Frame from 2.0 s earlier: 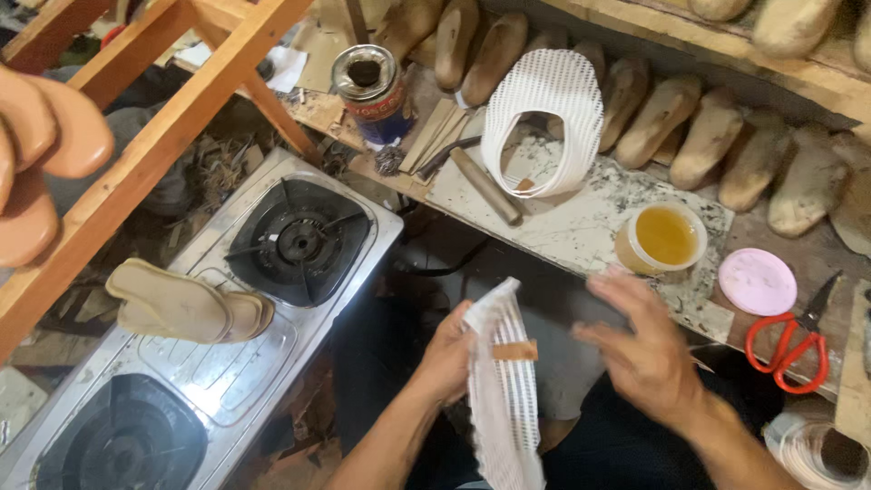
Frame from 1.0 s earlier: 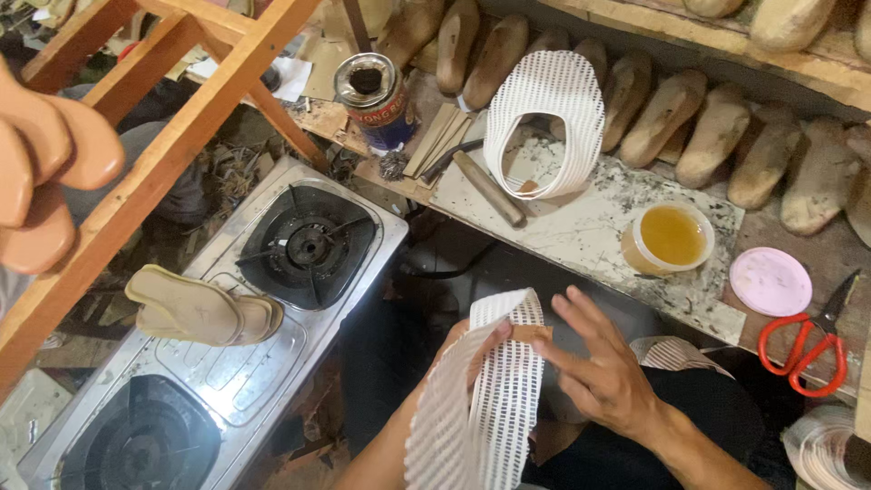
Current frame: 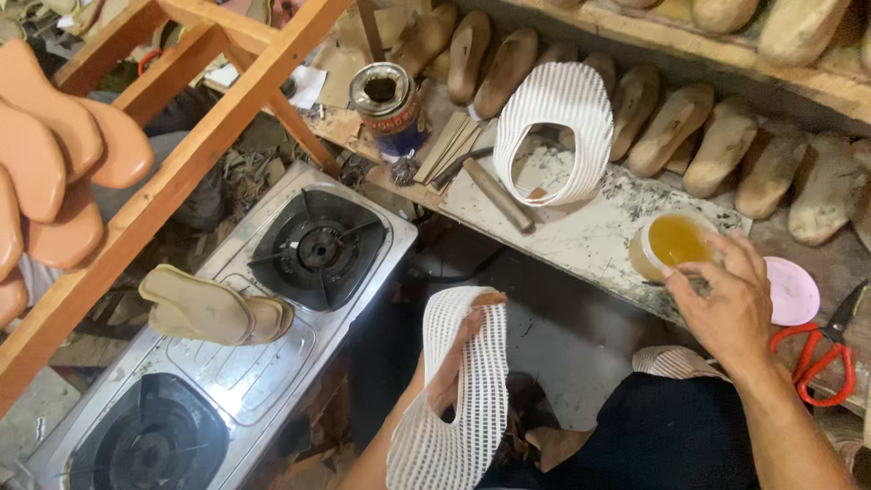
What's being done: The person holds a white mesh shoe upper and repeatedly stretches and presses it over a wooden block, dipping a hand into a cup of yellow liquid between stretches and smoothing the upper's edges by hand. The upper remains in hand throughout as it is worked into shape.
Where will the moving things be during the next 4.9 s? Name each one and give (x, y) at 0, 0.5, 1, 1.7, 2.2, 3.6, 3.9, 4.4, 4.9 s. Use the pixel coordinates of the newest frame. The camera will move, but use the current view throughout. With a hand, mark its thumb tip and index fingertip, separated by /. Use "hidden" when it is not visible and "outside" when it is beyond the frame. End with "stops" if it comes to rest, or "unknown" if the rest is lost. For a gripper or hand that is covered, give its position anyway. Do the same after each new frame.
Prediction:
white mesh shoe upper with tan tab: (456, 395) (496, 394) (491, 384) (459, 397) (503, 394) (477, 390) (486, 395) (477, 388) (476, 382)
left hand: (477, 317)/(491, 322) (512, 325)/(524, 314) (495, 316)/(511, 301) (482, 318)/(498, 320) (518, 332)/(535, 326) (497, 335)/(514, 335) (514, 340)/(533, 344) (501, 327)/(522, 328) (516, 352)/(530, 369)
right hand: (664, 273)/(678, 262) (555, 367)/(537, 336) (568, 363)/(540, 350) (645, 294)/(658, 291) (561, 370)/(540, 340) (633, 315)/(638, 303) (560, 372)/(541, 344) (573, 382)/(547, 357) (584, 345)/(588, 311)

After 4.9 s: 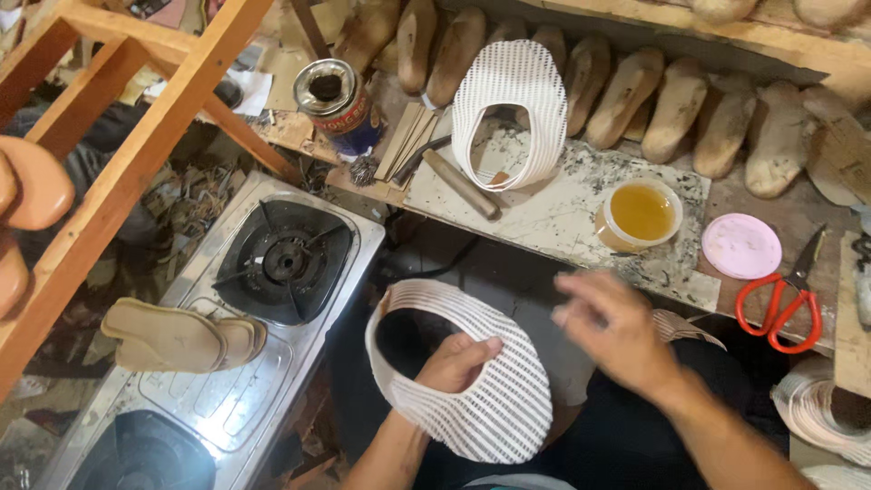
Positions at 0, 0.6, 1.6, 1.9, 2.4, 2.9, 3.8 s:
white mesh shoe upper with tan tab: (463, 374) (456, 354) (470, 373) (469, 373) (470, 379) (458, 372) (468, 391)
left hand: (498, 339)/(514, 353) (487, 314)/(506, 325) (510, 344)/(531, 353) (508, 344)/(528, 351) (507, 346)/(526, 361) (487, 338)/(510, 341) (505, 357)/(528, 360)
right hand: (564, 323)/(564, 289) (627, 264)/(635, 262) (556, 343)/(530, 320) (556, 343)/(529, 321) (567, 318)/(564, 280) (622, 263)/(633, 263) (557, 347)/(530, 333)

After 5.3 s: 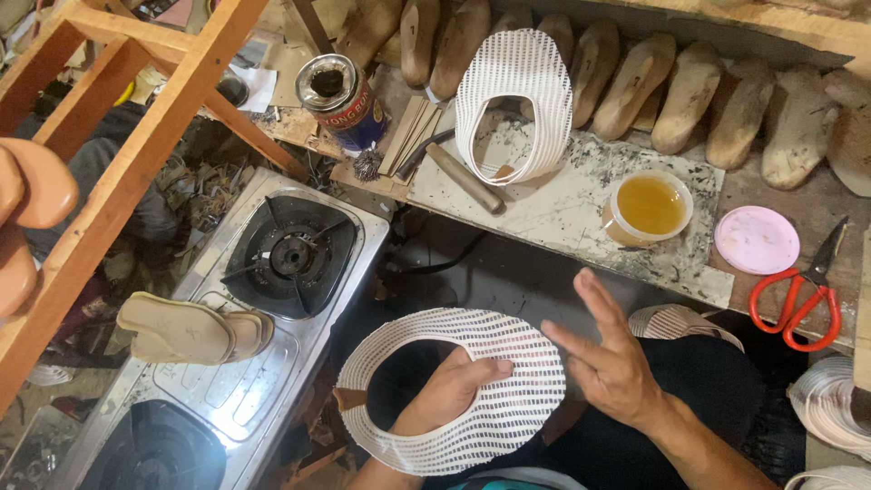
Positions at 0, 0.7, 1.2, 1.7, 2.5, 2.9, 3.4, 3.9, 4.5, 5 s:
white mesh shoe upper with tan tab: (456, 389) (453, 386) (453, 388) (475, 371) (495, 383) (483, 373) (494, 375) (496, 379) (497, 371) (500, 369)
left hand: (507, 366)/(528, 353) (498, 347)/(521, 342) (465, 322)/(480, 310) (468, 317)/(482, 303) (505, 343)/(521, 316) (487, 324)/(497, 309) (498, 332)/(511, 311) (506, 341)/(518, 313) (506, 333)/(509, 324) (506, 334)/(510, 316)
right hand: (575, 345)/(543, 324) (566, 347)/(543, 320) (600, 294)/(587, 274) (632, 237)/(644, 232) (566, 305)/(537, 291) (621, 244)/(648, 201) (566, 324)/(564, 295) (566, 320)/(535, 294) (613, 246)/(633, 217) (595, 303)/(592, 286)

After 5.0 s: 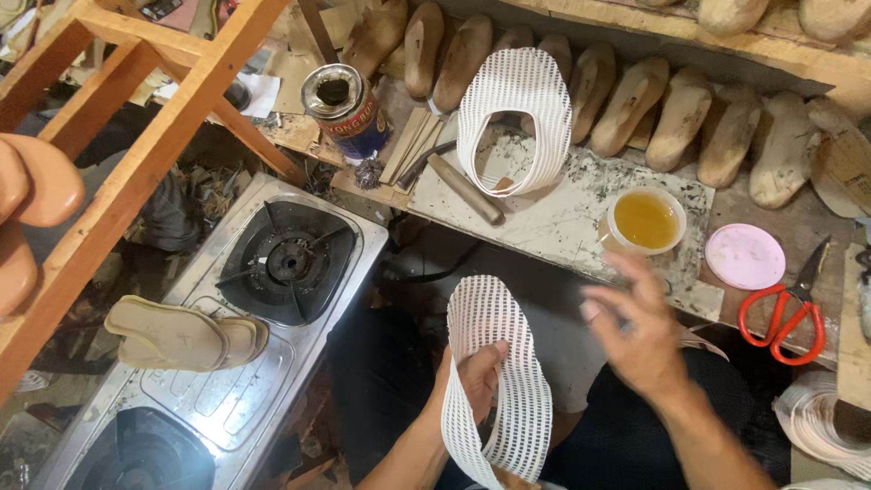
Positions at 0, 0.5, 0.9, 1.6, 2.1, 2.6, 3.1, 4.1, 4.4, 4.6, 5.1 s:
white mesh shoe upper with tan tab: (497, 378) (497, 385) (487, 382) (497, 383) (500, 379) (490, 376) (496, 382) (481, 366) (473, 357) (477, 358) (485, 365)
left hand: (504, 344)/(507, 326) (514, 363)/(522, 336) (501, 348)/(503, 333) (510, 355)/(513, 337) (511, 349)/(515, 336) (501, 340)/(506, 328) (515, 350)/(523, 340) (513, 351)/(525, 353) (497, 340)/(509, 351) (493, 340)/(506, 352) (511, 347)/(527, 356)
right hand: (590, 314)/(588, 297) (564, 338)/(535, 311) (623, 270)/(635, 240) (559, 341)/(532, 319) (547, 358)/(547, 304) (629, 248)/(646, 236) (559, 353)/(530, 333) (570, 315)/(571, 278) (611, 253)/(632, 225) (627, 253)/(640, 262) (554, 357)/(532, 334)

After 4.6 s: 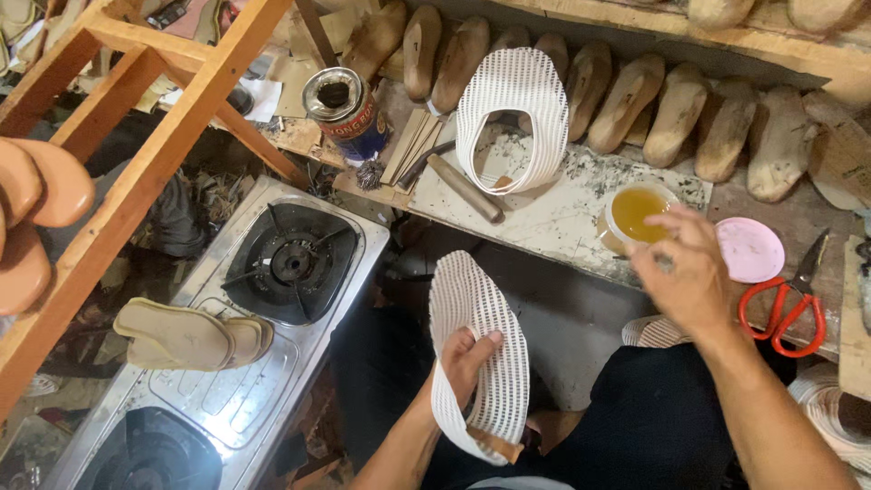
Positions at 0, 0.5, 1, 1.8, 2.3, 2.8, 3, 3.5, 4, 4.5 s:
white mesh shoe upper with tan tab: (479, 354) (488, 360) (473, 348) (454, 335) (468, 329) (474, 333) (475, 327) (453, 326) (477, 334) (490, 344)
left hand: (495, 336)/(508, 347) (513, 343)/(529, 351) (499, 324)/(517, 336) (486, 333)/(499, 340) (498, 327)/(516, 333) (503, 330)/(520, 340) (498, 314)/(510, 321) (496, 333)/(508, 337) (506, 332)/(516, 326) (513, 337)/(523, 325)
right hand: (627, 248)/(640, 257) (555, 352)/(533, 329) (561, 363)/(536, 345) (613, 245)/(635, 216) (540, 378)/(523, 346) (558, 359)/(532, 345) (551, 363)/(535, 347) (595, 284)/(608, 251) (552, 357)/(540, 319) (567, 358)/(538, 336)

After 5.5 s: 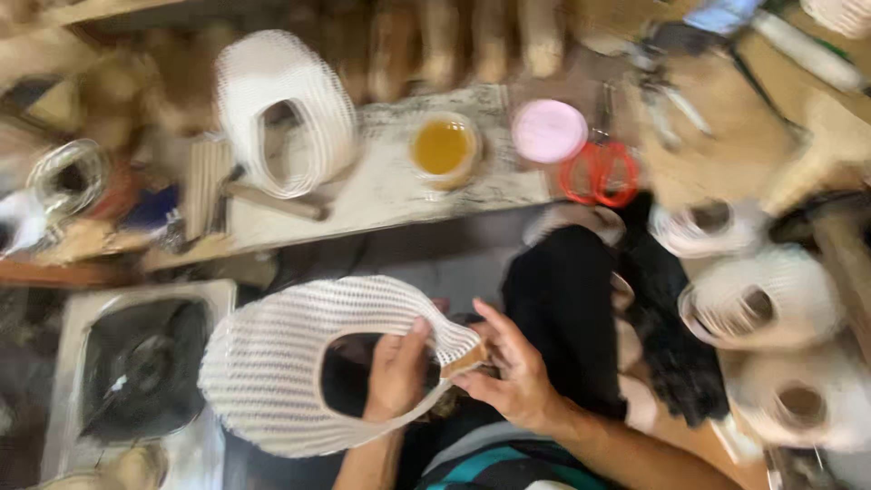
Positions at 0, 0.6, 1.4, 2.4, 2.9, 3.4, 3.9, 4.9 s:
white mesh shoe upper with tan tab: (327, 362) (639, 361) (597, 342) hidden hidden hidden hidden hidden
stack of white mesh shoe uppers: (286, 112) (286, 112) (286, 112) (286, 112) (283, 114) (321, 172) (378, 229) (307, 129)
white mesh shoe upper with tan tab: hidden hidden hidden hidden hidden hidden (356, 257) (325, 432)
left hand: (421, 325)/(438, 311) (405, 327)/(413, 319) (410, 338)/(418, 329) (346, 201)/(312, 167) (312, 175)/(303, 152) (291, 235)/(293, 227) (355, 308)/(355, 308) (325, 378)/(323, 371)
right hand: (462, 381)/(479, 304) (653, 394)/(706, 361) (644, 327)/(654, 343) unknown

